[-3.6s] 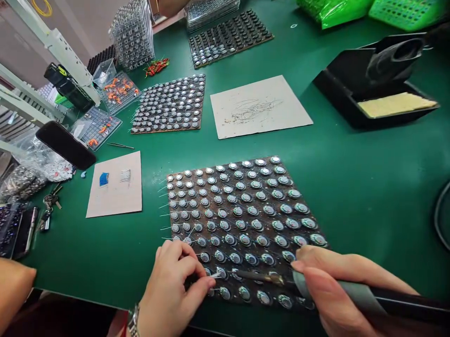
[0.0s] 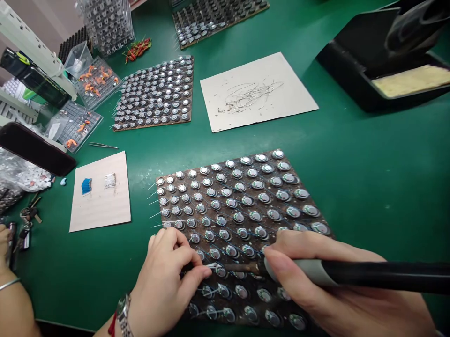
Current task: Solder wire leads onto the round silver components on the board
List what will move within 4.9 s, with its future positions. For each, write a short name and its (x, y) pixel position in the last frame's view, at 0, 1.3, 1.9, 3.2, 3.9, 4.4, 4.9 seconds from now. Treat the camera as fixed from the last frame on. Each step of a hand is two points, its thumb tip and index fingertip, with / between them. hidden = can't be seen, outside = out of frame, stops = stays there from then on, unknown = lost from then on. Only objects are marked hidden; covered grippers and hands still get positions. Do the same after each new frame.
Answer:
black soldering iron with grey grip: (327, 273) (343, 251) (301, 243) (305, 205) (291, 202) (288, 207) (294, 204)
thin white wire leads: (210, 266) (203, 259) hidden (200, 242) stops
left hand: (203, 266)/(200, 272) (196, 258)/(193, 267) unknown
right hand: (263, 250)/(271, 272) (274, 235)/(287, 255) (242, 227)/(258, 248) (244, 199)/(256, 218) (237, 198)/(251, 216) (234, 204)/(250, 223) (238, 197)/(251, 216)

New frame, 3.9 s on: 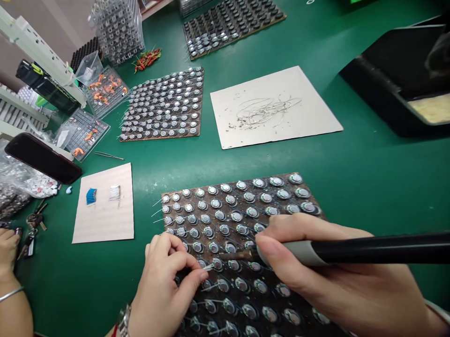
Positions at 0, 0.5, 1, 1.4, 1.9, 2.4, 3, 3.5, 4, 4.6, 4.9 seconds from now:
black soldering iron with grey grip: (320, 252) (315, 256) (323, 255) (321, 253) (326, 254) (328, 255) (329, 254) (329, 255) (345, 253) (331, 261) (322, 257)
right hand: (253, 235)/(269, 258) (250, 241)/(268, 266) (254, 233)/(270, 258) (256, 234)/(270, 259) (254, 237)/(270, 259) (257, 237)/(272, 260) (256, 234)/(270, 260) (255, 236)/(271, 263) (266, 238)/(267, 244) (264, 243)/(257, 247) (260, 239)/(257, 256)

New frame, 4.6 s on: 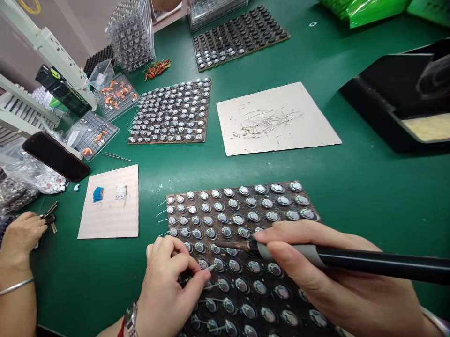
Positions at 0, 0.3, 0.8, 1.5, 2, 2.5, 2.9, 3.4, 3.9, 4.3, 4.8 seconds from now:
black soldering iron with grey grip: (325, 256) (318, 255) (315, 260) (310, 260) (310, 262) (311, 245) (313, 230) (325, 224) (302, 228) (299, 230) (298, 230)
thin white wire leads: (210, 268) (209, 267) (210, 269) (210, 269) (210, 269) (206, 270) (205, 252) (206, 252) (206, 245) stops
left hand: (200, 268)/(199, 277) (199, 268)/(200, 279) (200, 268)/(201, 278) (201, 270)/(201, 280) (201, 270)/(201, 279) (195, 269)/(194, 280) (197, 251)/(195, 259) (204, 252)/(201, 258) (201, 244)/(196, 254) stops
right hand: (265, 240)/(259, 245) (261, 238)/(258, 254) (258, 240)/(259, 259) (251, 242)/(258, 265) (252, 245)/(262, 267) unknown

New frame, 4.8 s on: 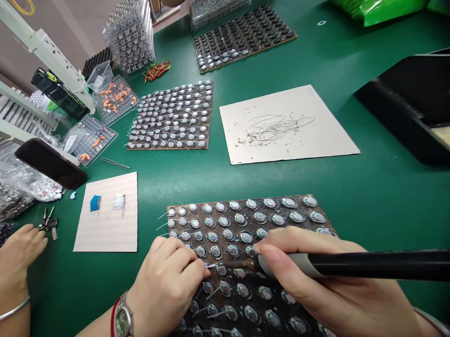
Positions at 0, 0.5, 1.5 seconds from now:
black soldering iron with grey grip: (323, 265) (322, 262) (323, 237)
thin white wire leads: (211, 266) (211, 266) (206, 250)
left hand: (205, 264)/(200, 276) (206, 266)/(200, 277) (201, 249)/(199, 255)
right hand: (258, 246)/(266, 267) (256, 242)/(267, 268) (259, 221)/(266, 248)

